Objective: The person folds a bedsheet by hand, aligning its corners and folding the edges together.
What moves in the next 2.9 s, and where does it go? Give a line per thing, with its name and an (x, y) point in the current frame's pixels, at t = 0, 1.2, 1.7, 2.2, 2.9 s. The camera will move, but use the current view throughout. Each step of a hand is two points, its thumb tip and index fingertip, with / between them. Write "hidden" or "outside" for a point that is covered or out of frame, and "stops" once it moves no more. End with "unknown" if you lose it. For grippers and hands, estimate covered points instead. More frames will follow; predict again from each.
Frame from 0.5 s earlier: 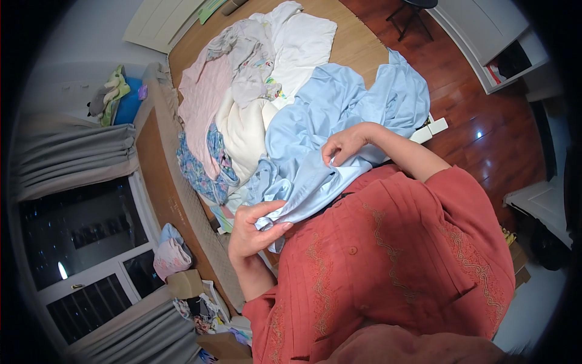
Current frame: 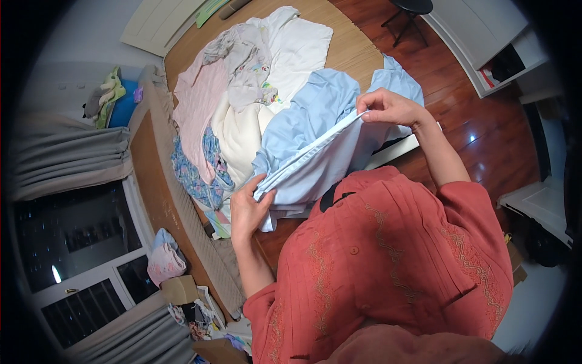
left hand: (272, 192)/(263, 177) (288, 180)/(286, 168) (282, 192)/(272, 186) (248, 191)/(254, 196) (273, 224)/(272, 211)
right hand: (365, 123)/(368, 123) (383, 114)/(388, 117) (439, 54)/(436, 55) (455, 50)/(454, 51) (455, 84)/(453, 83)

